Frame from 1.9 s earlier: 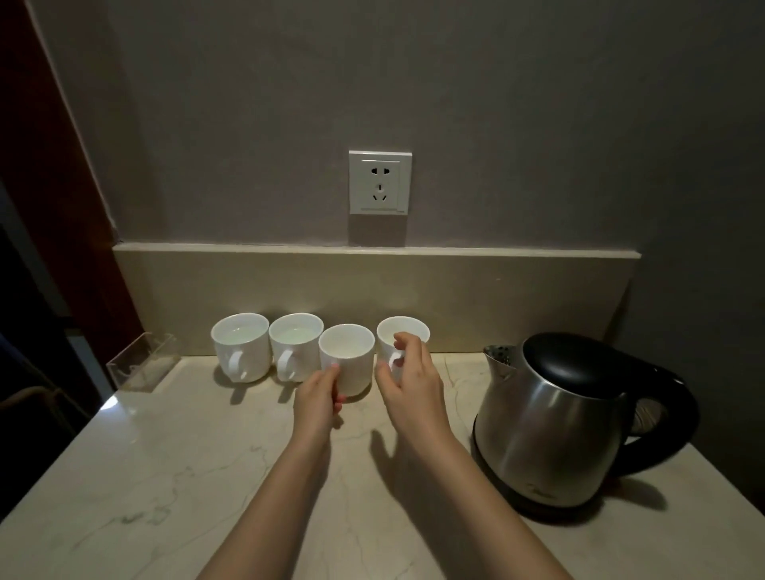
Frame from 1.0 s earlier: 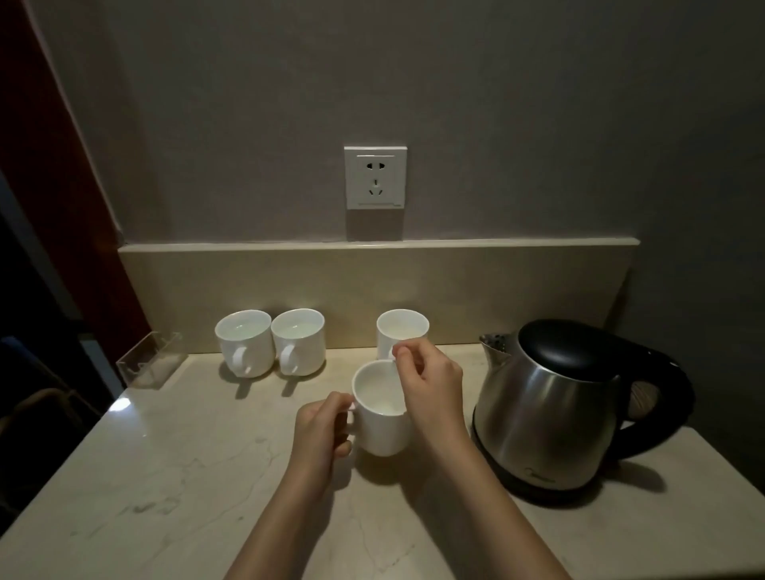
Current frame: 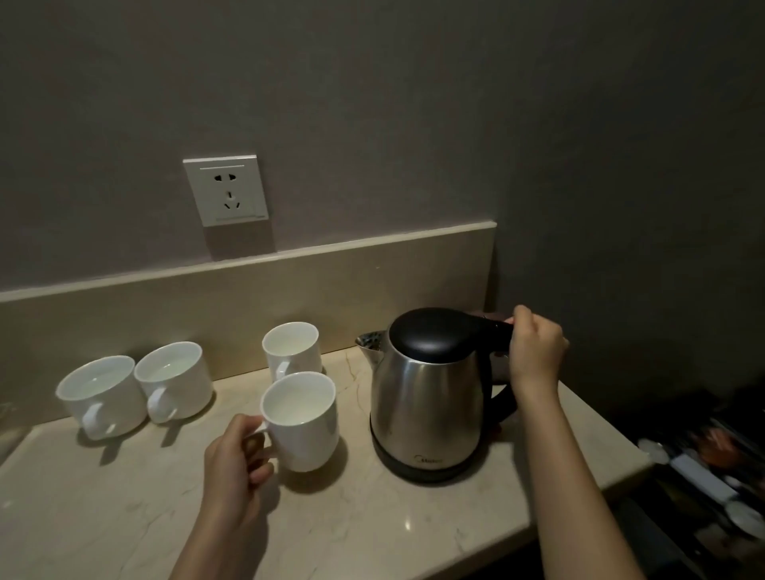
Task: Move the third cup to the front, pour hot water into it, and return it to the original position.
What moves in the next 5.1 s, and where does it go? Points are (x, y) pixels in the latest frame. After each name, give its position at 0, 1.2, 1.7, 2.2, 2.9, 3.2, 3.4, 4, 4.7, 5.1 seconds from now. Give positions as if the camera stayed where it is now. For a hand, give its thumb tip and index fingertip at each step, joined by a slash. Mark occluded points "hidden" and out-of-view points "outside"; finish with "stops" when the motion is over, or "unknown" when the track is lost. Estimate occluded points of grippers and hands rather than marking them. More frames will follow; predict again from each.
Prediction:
white ceramic cup: (301, 420) (278, 431) (257, 454) (251, 473) (253, 477) stops
steel electric kettle with black handle: (435, 389) (410, 381) (393, 383) (377, 382) (371, 381) stops
left hand: (258, 421)/(252, 434) (227, 428)/(215, 446) (203, 454)/(193, 469) (203, 476)/(180, 497) (207, 480)/(189, 494) (202, 486)/(191, 497) (200, 486)/(187, 499) (196, 476)/(198, 487) (193, 475)/(187, 501) (193, 475)/(189, 498)
right hand: (520, 303)/(495, 330) (467, 326)/(472, 322) (432, 319)/(433, 316) (409, 313)/(410, 314) (400, 307)/(404, 317) (391, 302)/(396, 316) (390, 301)/(399, 311) (389, 302)/(396, 309) (388, 301)/(392, 303) (391, 304)/(394, 301)

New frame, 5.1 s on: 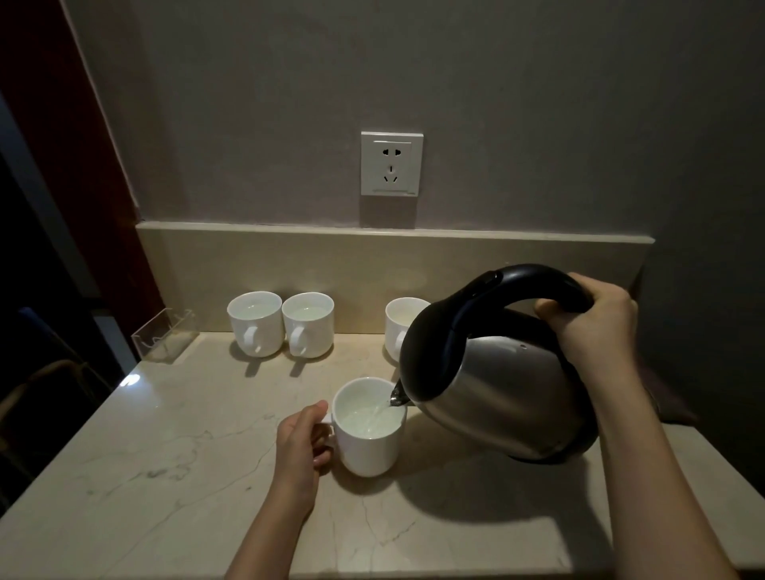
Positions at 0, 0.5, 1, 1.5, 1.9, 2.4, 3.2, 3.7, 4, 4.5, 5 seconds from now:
steel electric kettle with black handle: (497, 367) (499, 369) (498, 368) (498, 367) (499, 366) (499, 371) (505, 387) (537, 391) (553, 401) (555, 405) (560, 410)
right hand: (539, 300)/(542, 297) (543, 301)/(547, 304) (539, 299)/(544, 300) (540, 298)/(546, 299) (540, 297)/(546, 296) (547, 306)/(551, 305) (555, 332)/(553, 332) (605, 352)/(608, 344) (619, 384)/(631, 382) (629, 394)/(633, 384) (630, 402)/(636, 398)

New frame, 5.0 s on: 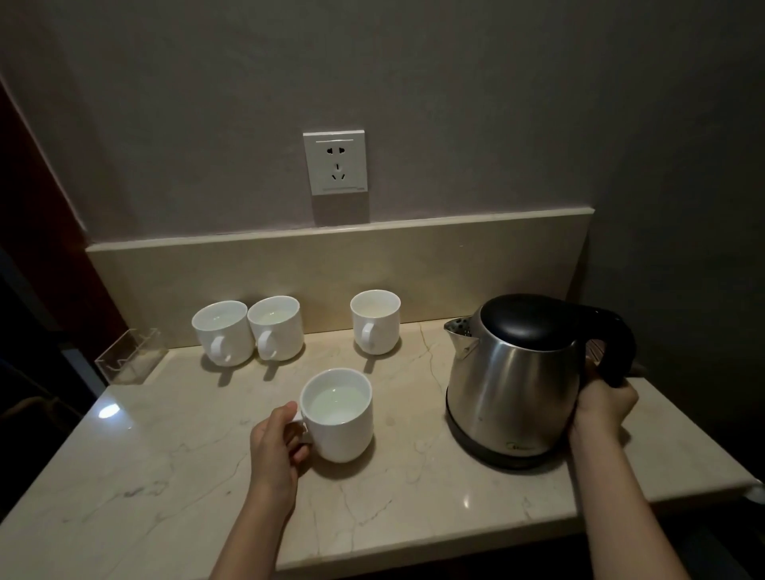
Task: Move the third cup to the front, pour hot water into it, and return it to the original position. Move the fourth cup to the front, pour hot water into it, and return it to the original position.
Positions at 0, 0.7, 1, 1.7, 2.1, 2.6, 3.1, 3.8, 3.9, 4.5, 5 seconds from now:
white ceramic cup: (337, 415) (336, 415) (337, 415) (329, 414) (336, 394) (326, 351) (326, 330) (326, 319) stops
left hand: (295, 405)/(291, 423) (293, 406)/(285, 427) (294, 406)/(289, 422) (293, 403)/(308, 419) (301, 400)/(310, 437) (323, 368)/(339, 392) (332, 348)/(340, 358) (329, 336)/(339, 346) (329, 333)/(341, 345) (364, 330)/(354, 328) (362, 339)/(374, 348)
right hand: (580, 362)/(585, 357) (615, 304)/(587, 305) (556, 291)/(548, 299) (304, 440)/(322, 364) (320, 413)/(351, 353) (349, 357)/(350, 338) (347, 321)/(343, 305) (361, 308)/(381, 290) (369, 314)/(384, 286) (368, 311)/(384, 280) (367, 320)/(391, 292)

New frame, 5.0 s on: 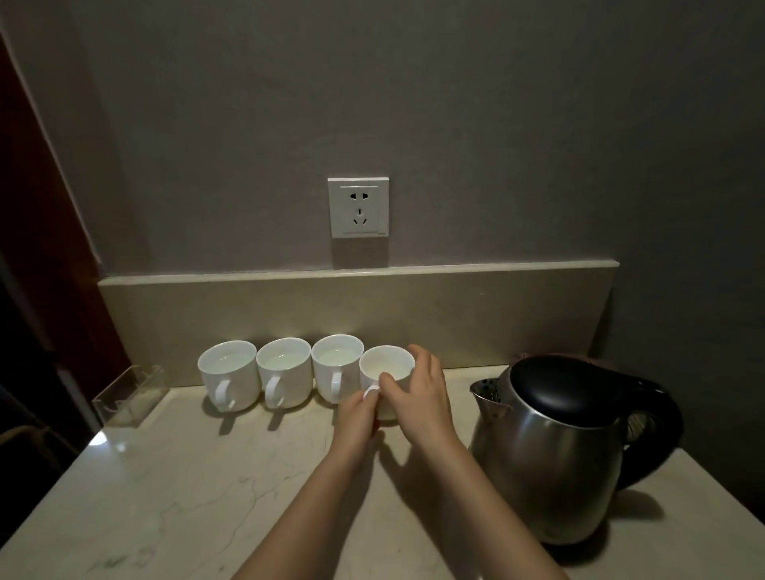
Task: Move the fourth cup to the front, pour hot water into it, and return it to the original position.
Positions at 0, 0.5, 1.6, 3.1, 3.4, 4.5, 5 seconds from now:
white ceramic cup: (386, 377) (364, 433) (357, 451) (354, 450) (354, 450) (361, 453) (362, 452)
steel electric kettle with black handle: (559, 445) (559, 445) (559, 445) (557, 453) (552, 451) (486, 412) (480, 399)
left hand: (377, 392)/(389, 404) (337, 425)/(329, 439) (311, 424)/(320, 453) (315, 429)/(322, 462) (313, 429)/(321, 454) (315, 427)/(325, 461) (315, 428)/(325, 464)
right hand: (384, 372)/(409, 342) (357, 390)/(376, 361) (490, 297)/(504, 269) (643, 447)/(634, 433) (620, 417)/(619, 434) (534, 361)/(532, 359) (534, 334)/(534, 343)

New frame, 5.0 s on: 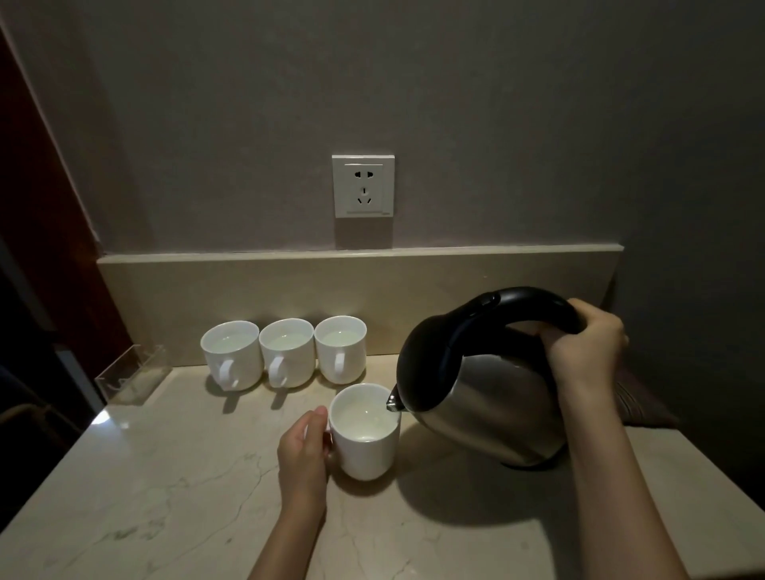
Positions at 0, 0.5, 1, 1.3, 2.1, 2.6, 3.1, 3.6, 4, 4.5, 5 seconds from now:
right hand: (540, 315)/(540, 324) (537, 304)/(540, 321) (537, 304)/(538, 319) (539, 303)/(542, 320) (534, 299)/(537, 315) (539, 302)/(537, 315) (538, 304)/(538, 318) (535, 303)/(539, 318) (533, 297)/(535, 311) stops

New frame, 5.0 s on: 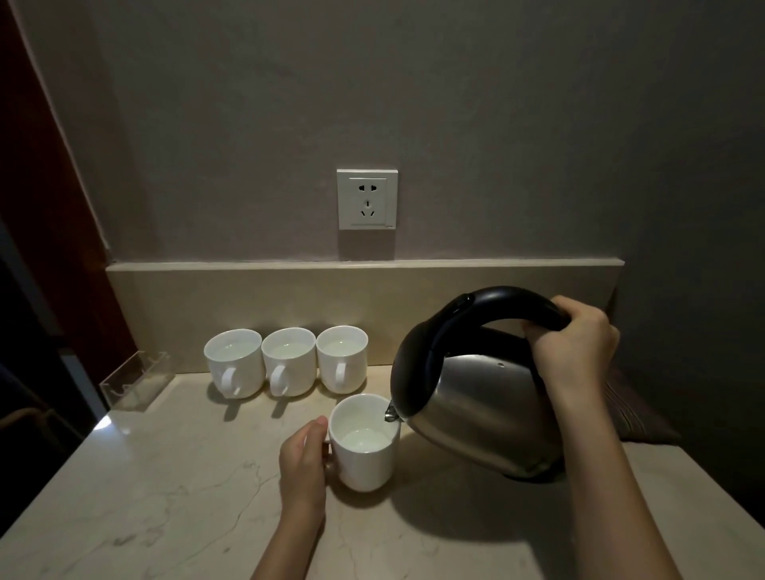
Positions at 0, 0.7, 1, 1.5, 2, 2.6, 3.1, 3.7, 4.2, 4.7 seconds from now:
steel electric kettle with black handle: (482, 385) (481, 382) (480, 381) (481, 380) (480, 381) (480, 376) (477, 374) (474, 372) (472, 370) (469, 367)
right hand: (532, 311)/(535, 326) (532, 306)/(532, 316) (527, 304)/(528, 317) (525, 303)/(528, 318) (527, 304)/(529, 318) (519, 299)/(520, 311) (510, 297)/(510, 302) (506, 295)/(504, 297) (501, 289)/(500, 293) (497, 284)/(495, 287)

